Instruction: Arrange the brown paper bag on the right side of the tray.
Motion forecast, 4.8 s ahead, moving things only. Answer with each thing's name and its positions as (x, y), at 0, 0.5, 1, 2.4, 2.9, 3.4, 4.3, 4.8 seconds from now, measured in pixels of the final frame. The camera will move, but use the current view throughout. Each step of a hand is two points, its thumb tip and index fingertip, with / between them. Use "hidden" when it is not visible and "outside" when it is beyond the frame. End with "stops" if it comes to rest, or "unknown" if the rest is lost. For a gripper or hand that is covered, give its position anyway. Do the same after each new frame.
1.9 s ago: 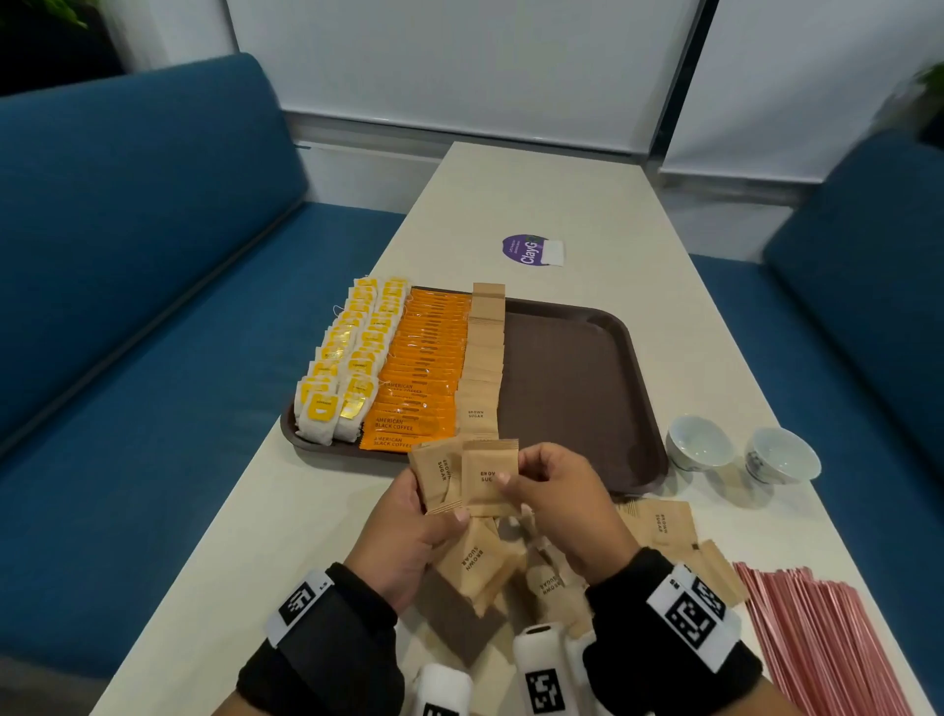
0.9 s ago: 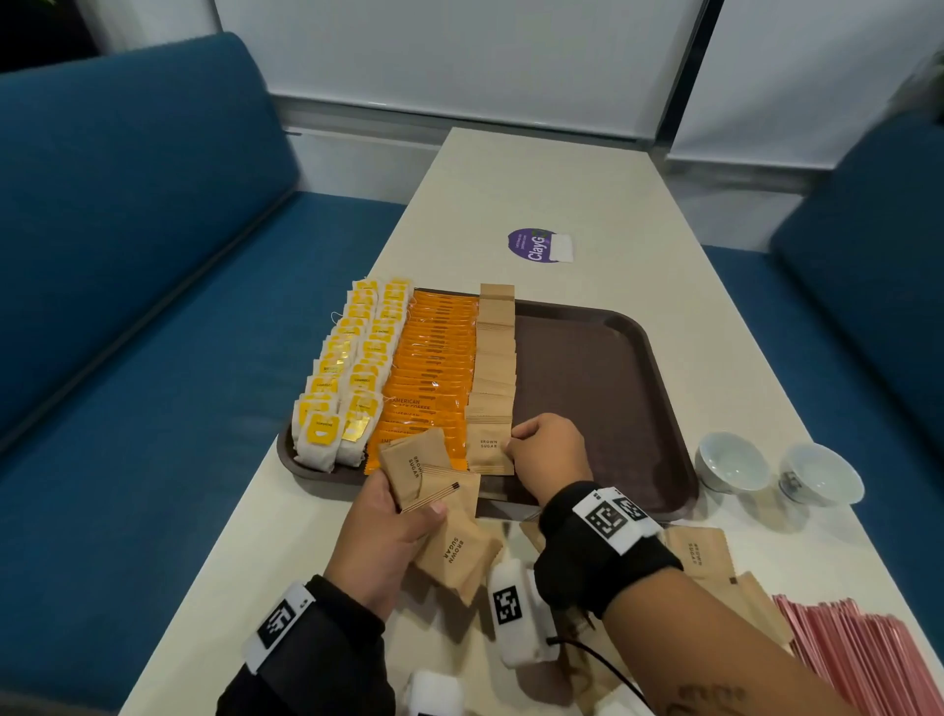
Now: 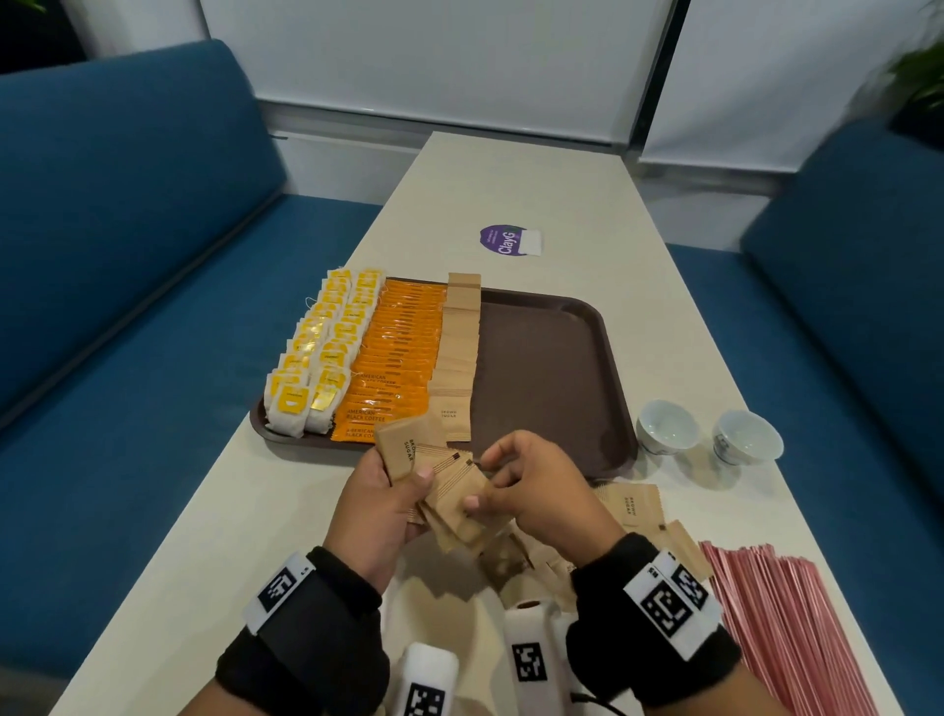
brown sugar packet: (466, 502) (474, 484) (468, 455) (473, 391) (451, 426) (442, 408) hidden hidden
brown sugar packet: hidden hidden hidden (396, 450) (402, 450) (421, 449) (448, 428) (448, 428)
small bunch of brown packets: (432, 475) (430, 465) (415, 453) (361, 436) (369, 437) (375, 440) (365, 451) (394, 449)
left hand: (427, 466)/(432, 438) (446, 484)/(430, 437) (438, 475)/(417, 428) (378, 442)/(362, 408) (384, 442)/(369, 411) (411, 446)/(384, 409) (381, 442)/(373, 417) (404, 464)/(398, 419)
right hand: (454, 504)/(479, 465) (461, 490)/(472, 466) (476, 480)/(494, 459) (485, 371)/(475, 357) (453, 411)/(458, 391) (434, 409)/(452, 405) (456, 420)/(450, 393) (448, 417)/(460, 368)

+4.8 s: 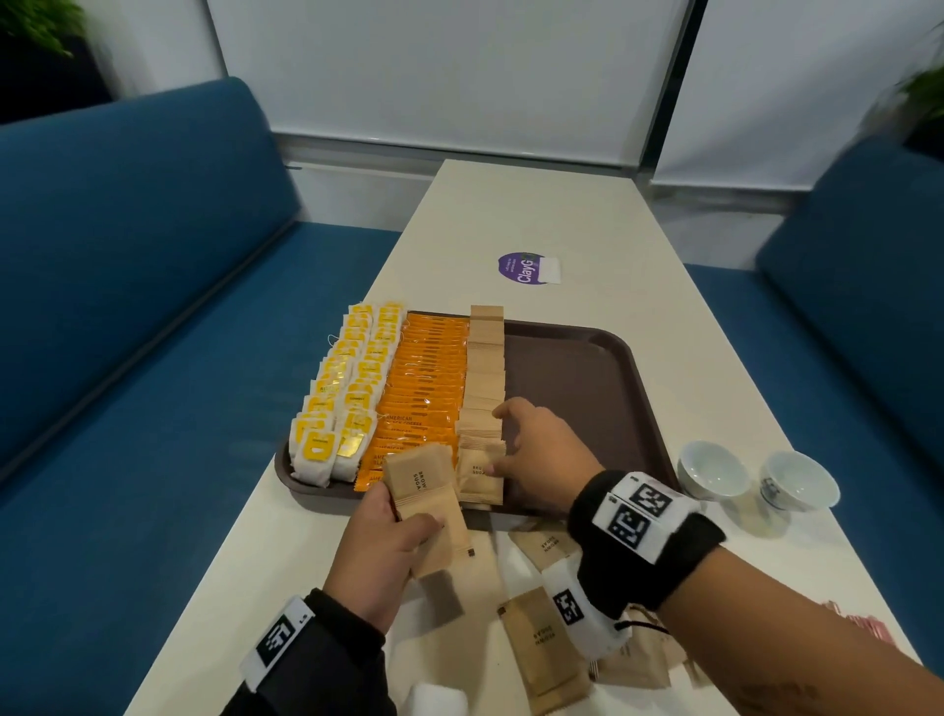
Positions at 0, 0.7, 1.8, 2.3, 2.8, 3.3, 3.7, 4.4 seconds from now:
brown sugar packet: (479, 474) (492, 457) hidden hidden hidden hidden hidden hidden
brown sugar packet: hidden (492, 535) (528, 330) (519, 331) stops
brown sugar packet: hidden hidden hidden hidden hidden (512, 465) (490, 445) (540, 330)
small bunch of brown packets: (428, 502) (468, 495) (471, 445) (472, 458) (486, 460) (486, 472) (455, 444) (456, 447)
left hand: (437, 516)/(431, 469) (454, 485)/(472, 467) (462, 440)/(449, 409) (462, 455)/(448, 434) (480, 453)/(470, 426) (484, 456)/(477, 452) (461, 439)/(444, 431) (457, 443)/(443, 437)
right hand: (481, 463)/(490, 409) (501, 558)/(524, 521) (533, 331)/(540, 340) (532, 337)/(535, 328) (509, 357)/(529, 365) (521, 478)/(523, 436) (496, 446)/(513, 439) (546, 341)/(551, 333)

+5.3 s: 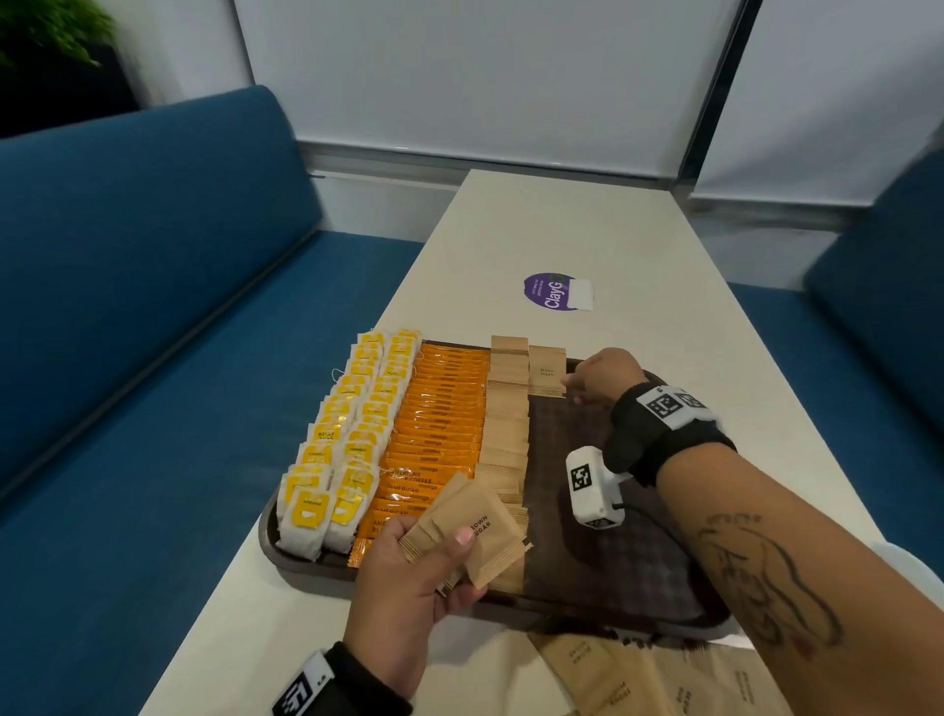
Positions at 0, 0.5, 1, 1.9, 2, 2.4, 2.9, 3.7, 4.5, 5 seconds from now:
brown sugar packet: hidden (516, 531) (577, 379) (547, 377) (547, 377) (558, 387) (558, 387) hidden hidden hidden
brown sugar packet: hidden hidden hidden hidden hidden hidden (529, 554) (551, 388) stops
brown sugar packet: hidden hidden hidden hidden hidden hidden hidden (459, 553) (475, 546) (519, 558)
small bunch of brown packets: (468, 533) (485, 545) (474, 527) (462, 534) (462, 536) (480, 539) (483, 592) hidden hidden hidden
left hand: (472, 533)/(447, 517) (507, 542)/(477, 530) (468, 513)/(462, 513) (458, 528)/(448, 529) (460, 528)/(449, 529) (478, 533)/(468, 529) (488, 547)/(496, 552) (449, 537)/(447, 527) (465, 537)/(456, 525) (507, 552)/(498, 544)
right hand: (562, 379)/(569, 381) (511, 560)/(525, 532) (581, 374)/(587, 379) (552, 379)/(565, 389) (560, 376)/(567, 372) (532, 414)/(545, 421) (532, 546)/(539, 523) (562, 378)/(564, 365) (551, 390)/(560, 383) (530, 563)/(532, 558)

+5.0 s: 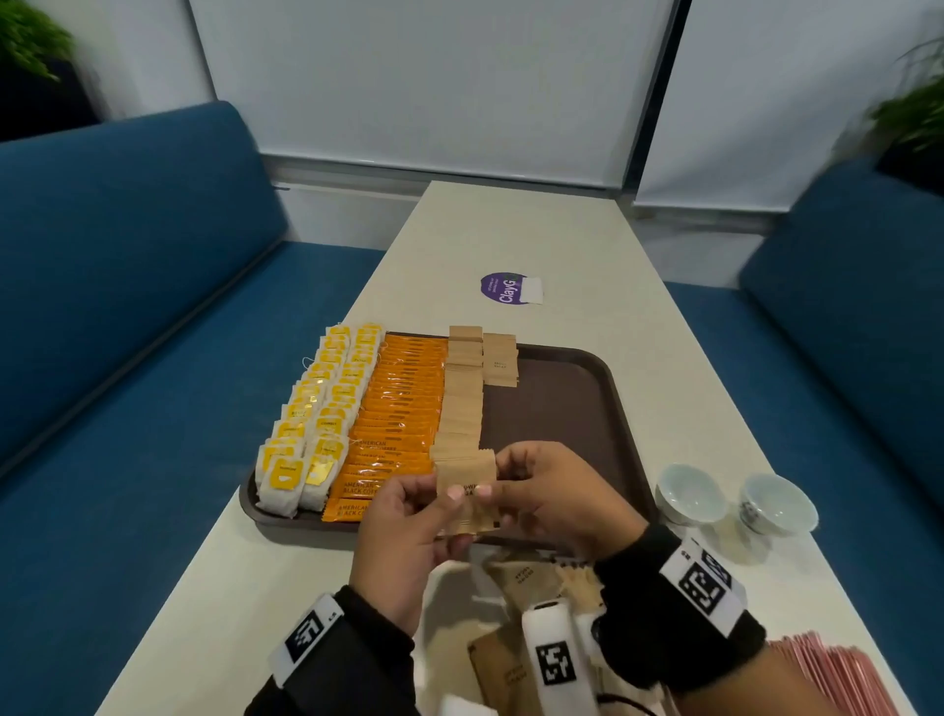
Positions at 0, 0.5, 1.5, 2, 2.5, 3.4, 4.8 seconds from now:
brown sugar packet: (466, 489) (516, 369) (499, 370) stops
large pile of brown packets: (538, 620) (538, 620) (538, 620) (585, 660) (589, 668) (599, 658) (592, 660)
left hand: (457, 487)/(449, 481) (428, 515)/(430, 494) (493, 577)/(484, 543) (507, 671)/(505, 557) (557, 702)/(562, 598) (588, 693)/(579, 636) outside/(566, 536)
right hand: (476, 493)/(477, 490) (528, 370)/(527, 375) (582, 396)/(595, 395) (663, 669)/(646, 583) (584, 639)/(588, 603) (572, 671)/(573, 567) (563, 651)/(573, 601)

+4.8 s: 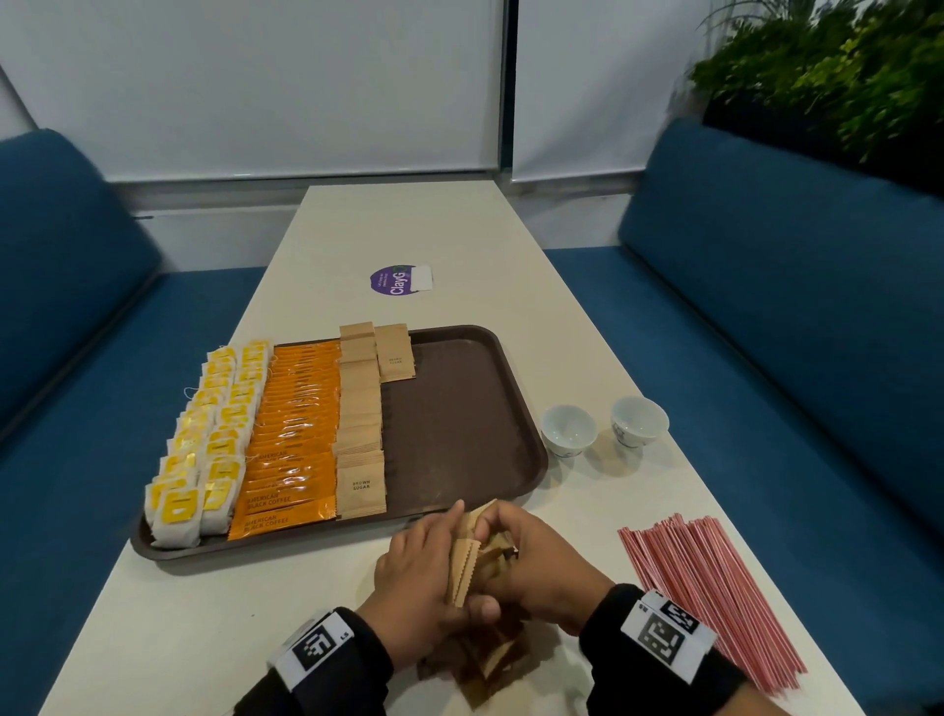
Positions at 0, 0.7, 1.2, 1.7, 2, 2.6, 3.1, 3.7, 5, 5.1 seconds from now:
brown sugar packet: hidden hidden (413, 469) (412, 473) (437, 412) (412, 361) (404, 367) (404, 370) (370, 359) (370, 359)
brown sugar packet: hidden (413, 514) (389, 518) (383, 525) (365, 527) (312, 502) (327, 508) (321, 510) (349, 513) (352, 512)
large pile of brown packets: (479, 583) (435, 549) (410, 569) (396, 573) (372, 566) (314, 523) (332, 527) (326, 525) (374, 577) (377, 576)
left hand: (522, 615)/(465, 491) (455, 516)/(422, 466) (429, 522)/(422, 481) (415, 540)/(409, 488) (395, 538)/(393, 489) (329, 515)/(353, 474) (357, 527)/(364, 478) (335, 543)/(359, 485) (401, 539)/(382, 485) (403, 537)/(381, 481)
right hand: (472, 588)/(473, 544) (425, 547)/(453, 495) (401, 480)/(419, 487) (427, 460)/(439, 469) (448, 400)/(447, 398) (408, 355)/(411, 348) (392, 351)/(416, 364) (417, 355)/(418, 348) (351, 510)/(385, 488) (359, 510)/(386, 487)

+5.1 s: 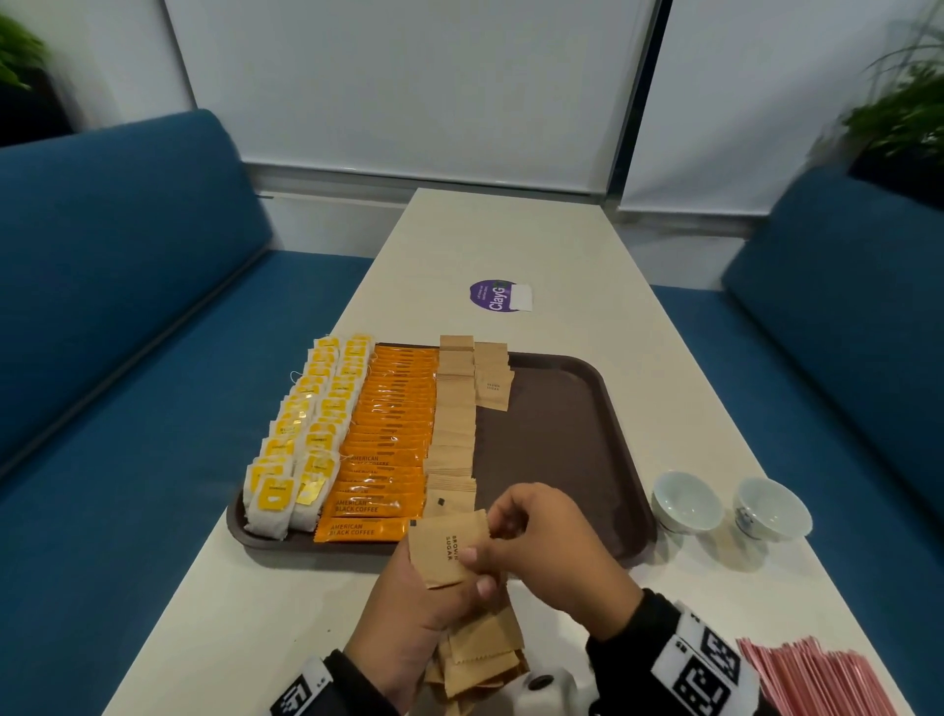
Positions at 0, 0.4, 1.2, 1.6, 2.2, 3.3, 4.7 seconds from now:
brown sugar packet: (448, 548) (511, 424) (496, 395) (494, 394) (493, 394) (493, 394) hidden
brown sugar packet: hidden (445, 536) (422, 534) (414, 538) (442, 538) (508, 408) (492, 404)
brown sugar packet: hidden hidden hidden hidden hidden (421, 518) (451, 530)
large pile of brown packets: (475, 635) (457, 601) (440, 580) (435, 588) (463, 612) (441, 580) (470, 620)
left hand: (509, 597)/(479, 518) (484, 578)/(463, 514) (452, 597)/(443, 522) (449, 596)/(432, 518) (479, 561)/(457, 510) (456, 573)/(439, 510) (484, 582)/(469, 517)
right hand: (458, 549)/(491, 530) (528, 412)/(537, 420) (494, 382)/(513, 373) (512, 375)/(514, 367) (458, 535)/(489, 526) (516, 400)/(516, 387) (459, 539)/(469, 509)

